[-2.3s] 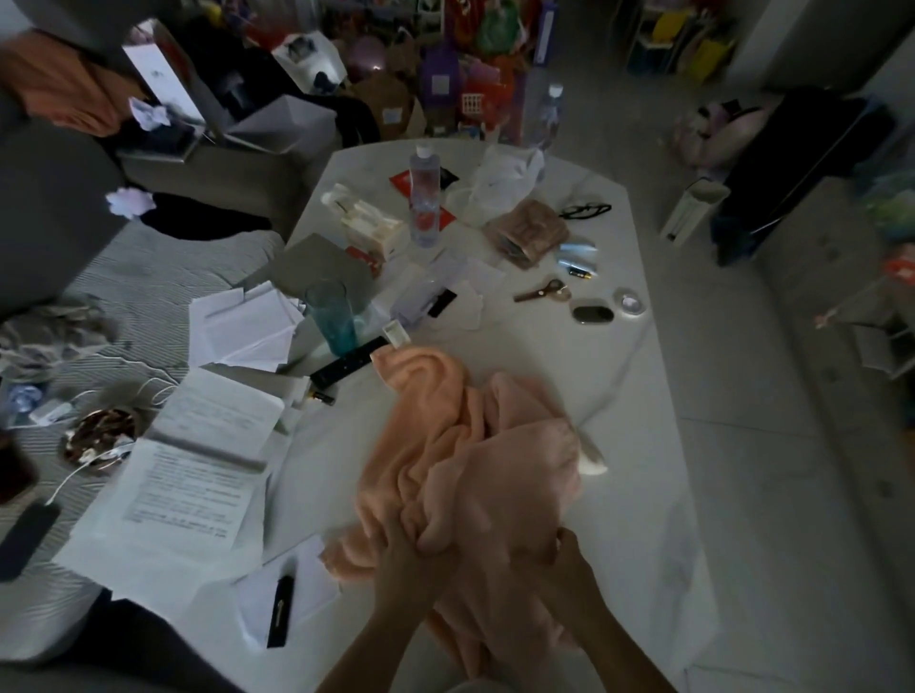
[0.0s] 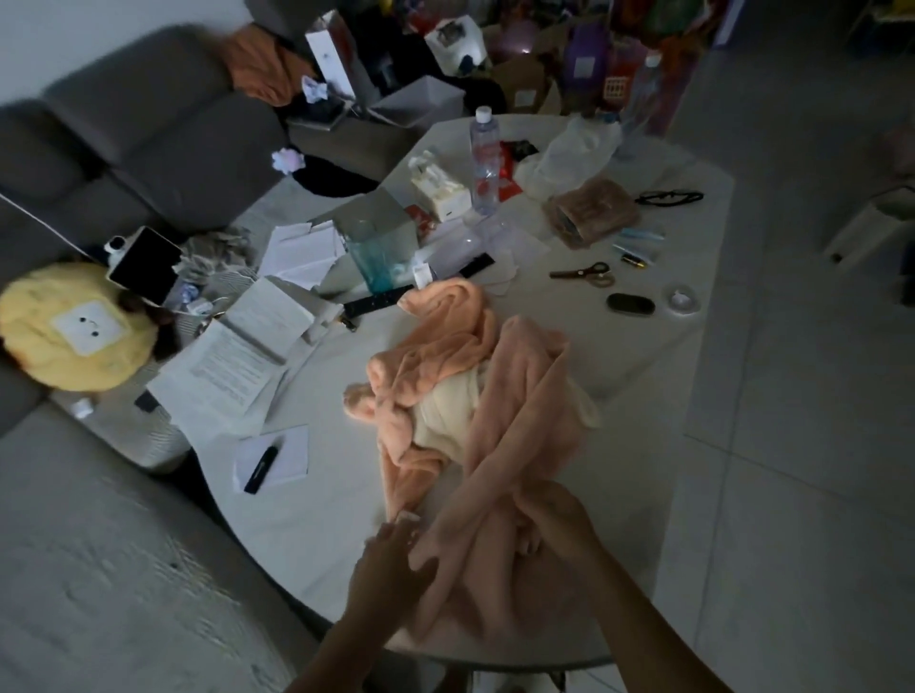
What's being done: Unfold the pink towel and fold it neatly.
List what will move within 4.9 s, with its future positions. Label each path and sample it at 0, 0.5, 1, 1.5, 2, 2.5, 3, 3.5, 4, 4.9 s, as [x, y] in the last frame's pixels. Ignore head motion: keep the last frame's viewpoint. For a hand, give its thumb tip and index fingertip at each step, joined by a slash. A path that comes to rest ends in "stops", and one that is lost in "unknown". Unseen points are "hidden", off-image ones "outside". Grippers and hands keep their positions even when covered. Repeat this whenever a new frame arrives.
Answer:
pink towel: [500, 479] [497, 453] [494, 428] [488, 447] [502, 476] [533, 493] [517, 452] [530, 485] [527, 499] [527, 509]
orange towel: [426, 357] [396, 357] [365, 357] [344, 332] stops
cream white towel: [448, 412] [448, 412] [380, 312] [407, 355] stops

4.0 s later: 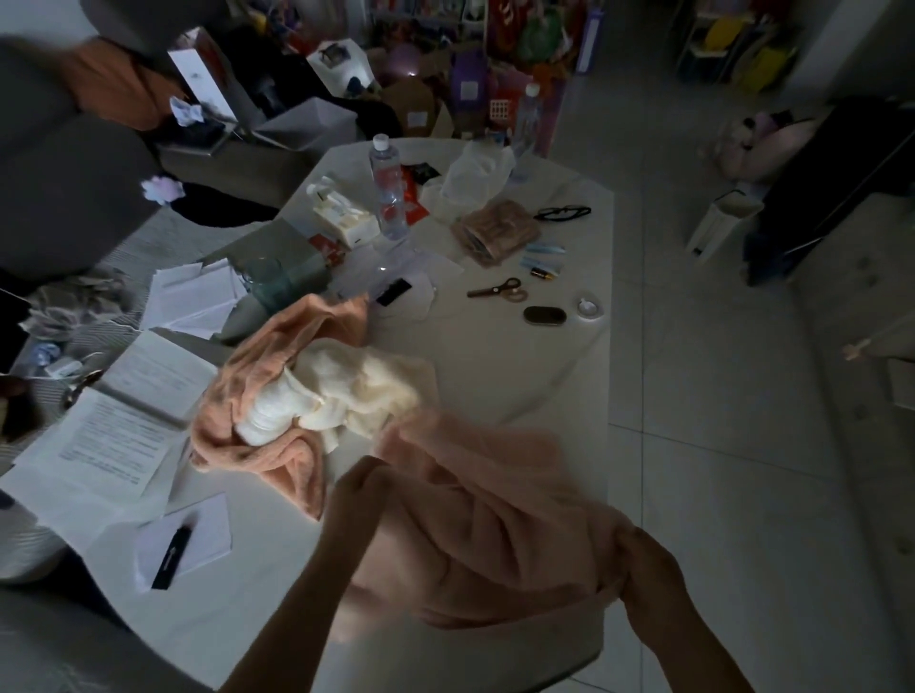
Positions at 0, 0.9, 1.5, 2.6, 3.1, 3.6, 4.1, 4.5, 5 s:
pink towel: [479, 526] [479, 534] [460, 360] [474, 546] [453, 554] [438, 551] [406, 532] [417, 543] [433, 545]
left hand: [384, 475]/[399, 479] [427, 517]/[412, 520] [274, 292]/[276, 273] [395, 511]/[402, 497] [341, 483]/[347, 515] [353, 474]/[353, 468] [328, 438]/[343, 428] [347, 456]/[353, 441] [333, 488]/[337, 486]
right hand: [616, 531]/[602, 528] [567, 537]/[562, 551] [659, 315]/[637, 307] [586, 567]/[589, 577] [531, 543]/[553, 509] [403, 445]/[407, 424] [391, 452]/[385, 449] [376, 444]/[392, 449] [504, 440]/[512, 421]

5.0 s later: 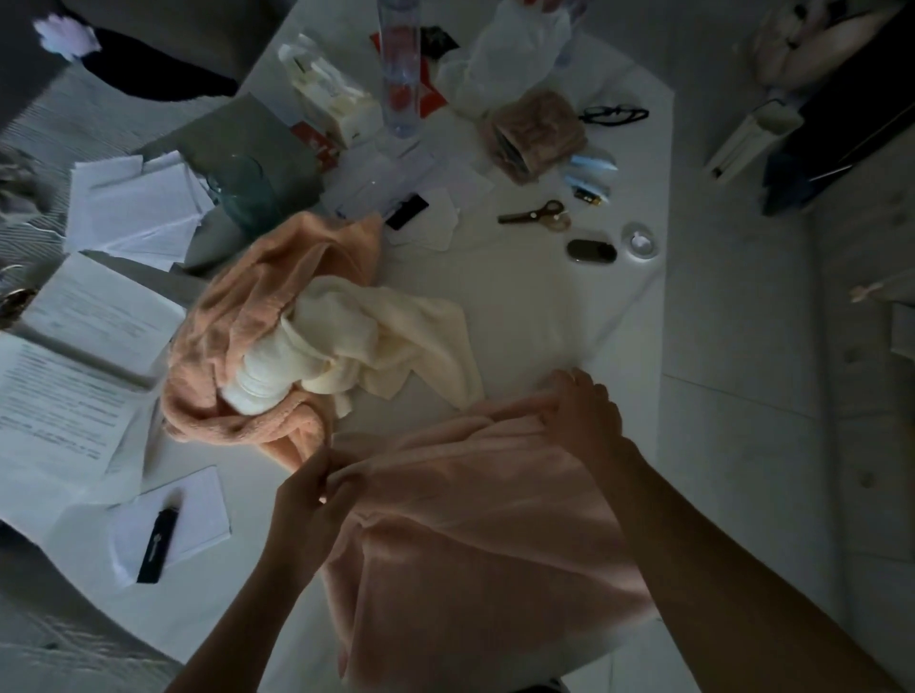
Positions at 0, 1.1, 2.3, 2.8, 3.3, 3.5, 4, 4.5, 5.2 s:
pink towel: [479, 536] [494, 512] [504, 552] [516, 554] [505, 534] [491, 513] [497, 493] [500, 492] [503, 485]
left hand: [359, 478]/[364, 476] [377, 535]/[347, 524] [387, 617]/[353, 607] [379, 551]/[347, 546] [383, 473]/[386, 475] [326, 420]/[328, 422] [448, 450]/[426, 413] [436, 482]/[415, 463] [363, 415]/[349, 412]
right hand: [550, 407]/[556, 382] [602, 470]/[606, 468] [622, 585]/[616, 551] [651, 529]/[660, 532] [528, 395]/[523, 362] [512, 384]/[510, 348] [550, 323]/[552, 319] [574, 406]/[576, 396] [576, 352]/[582, 342]

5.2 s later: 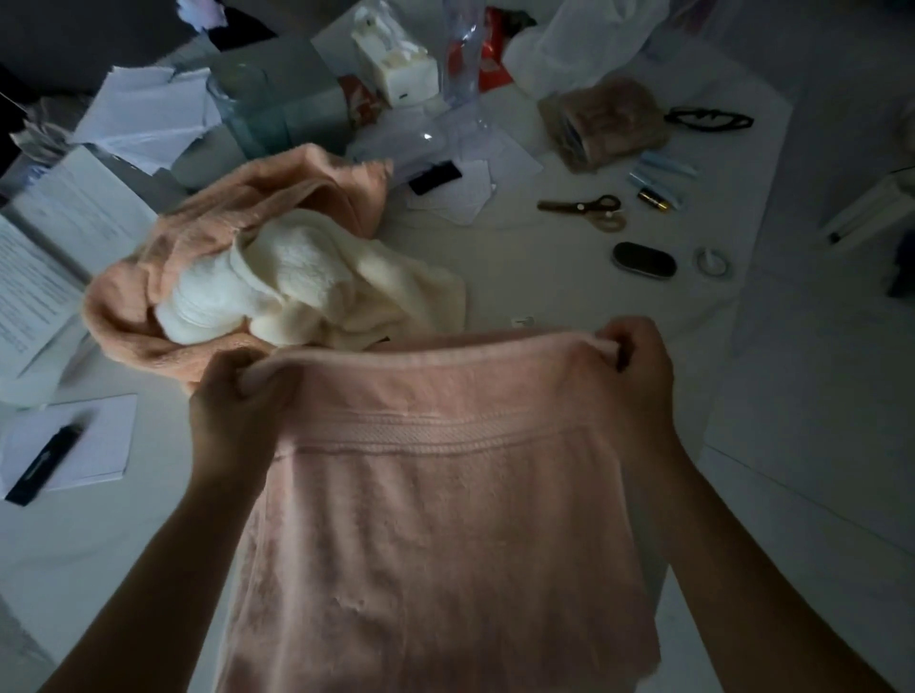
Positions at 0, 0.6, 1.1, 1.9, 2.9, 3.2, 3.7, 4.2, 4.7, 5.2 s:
pink towel: [440, 507] [435, 509] [433, 499] [436, 510] [445, 589] [444, 577] [442, 586] [442, 549] [441, 531] [449, 532]
left hand: [294, 371]/[276, 362] [281, 479]/[257, 465] [264, 326]/[270, 337] [296, 569]/[237, 558] outside outside [313, 477]/[262, 460] [315, 442]/[307, 412] [318, 416]/[273, 368] [449, 499]/[423, 439]
right hand: [584, 361]/[593, 347] [581, 449]/[583, 467] [578, 336]/[579, 344] [582, 487]/[575, 466] outside/[649, 682] [647, 670]/[645, 687] [595, 414]/[599, 438] [579, 410]/[587, 400] [573, 364]/[587, 343] [562, 466]/[563, 488]

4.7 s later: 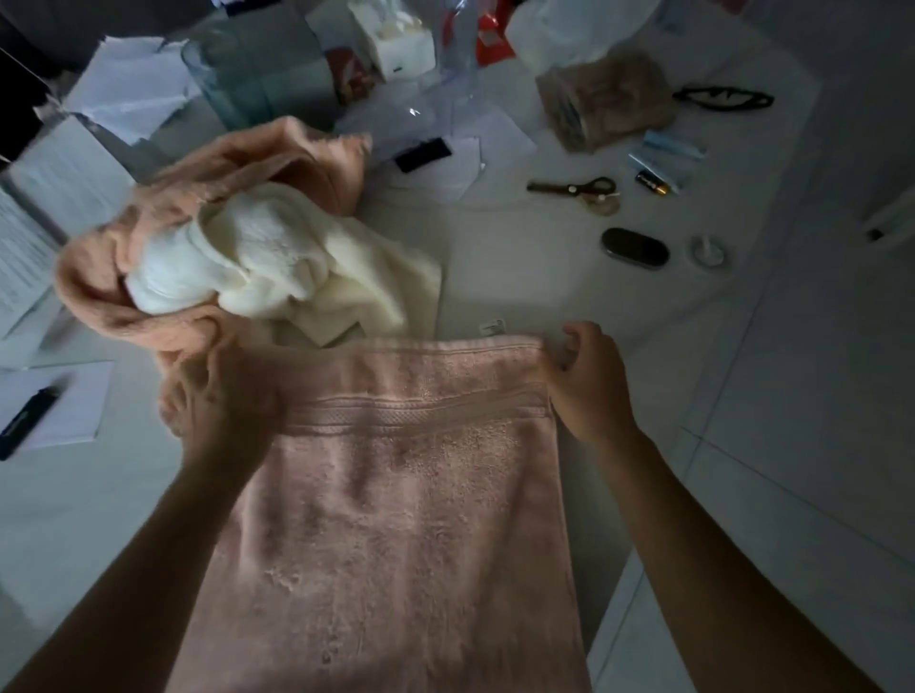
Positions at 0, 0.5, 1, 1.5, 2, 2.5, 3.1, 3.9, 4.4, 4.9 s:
pink towel: [393, 514] [394, 515] [412, 532] [412, 538] [387, 594] [246, 598] [289, 516] [379, 573] [384, 527] [393, 527]
left hand: [280, 392]/[238, 343] [397, 483]/[380, 421] [392, 519]/[370, 443] [283, 392]/[282, 368] [156, 411]/[141, 402] outside outside [159, 517]/[167, 536] [189, 477]/[190, 457] [322, 547]/[301, 474]
right hand: [543, 353]/[561, 333] [517, 457]/[517, 479] [565, 502]/[585, 484] [515, 349]/[528, 318] [583, 345]/[582, 342] [685, 296]/[711, 258] [717, 392]/[703, 389] [565, 463]/[546, 446] [543, 426]/[545, 408] [306, 556]/[329, 469]

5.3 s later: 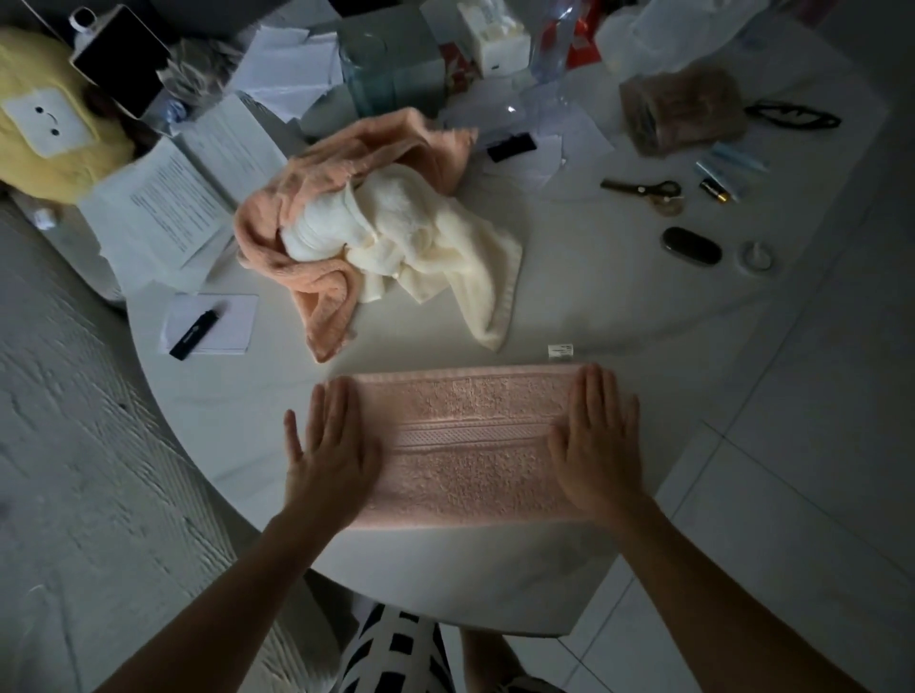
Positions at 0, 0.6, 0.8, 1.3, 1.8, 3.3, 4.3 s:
pink towel: [465, 446] [465, 447] [463, 455] [467, 486] [464, 497] [529, 477] [515, 471]
left hand: [371, 439]/[347, 390] [364, 437]/[352, 385] [374, 389]/[362, 373] [379, 536]/[359, 525] [374, 560]/[399, 538] [512, 372]/[510, 371] [507, 410]/[507, 364]
right hand: [559, 423]/[588, 376] [595, 451]/[638, 429] [587, 476]/[621, 479] [480, 514]/[525, 473] [443, 641]/[464, 584] [633, 453]/[628, 448] [550, 458]/[600, 430]

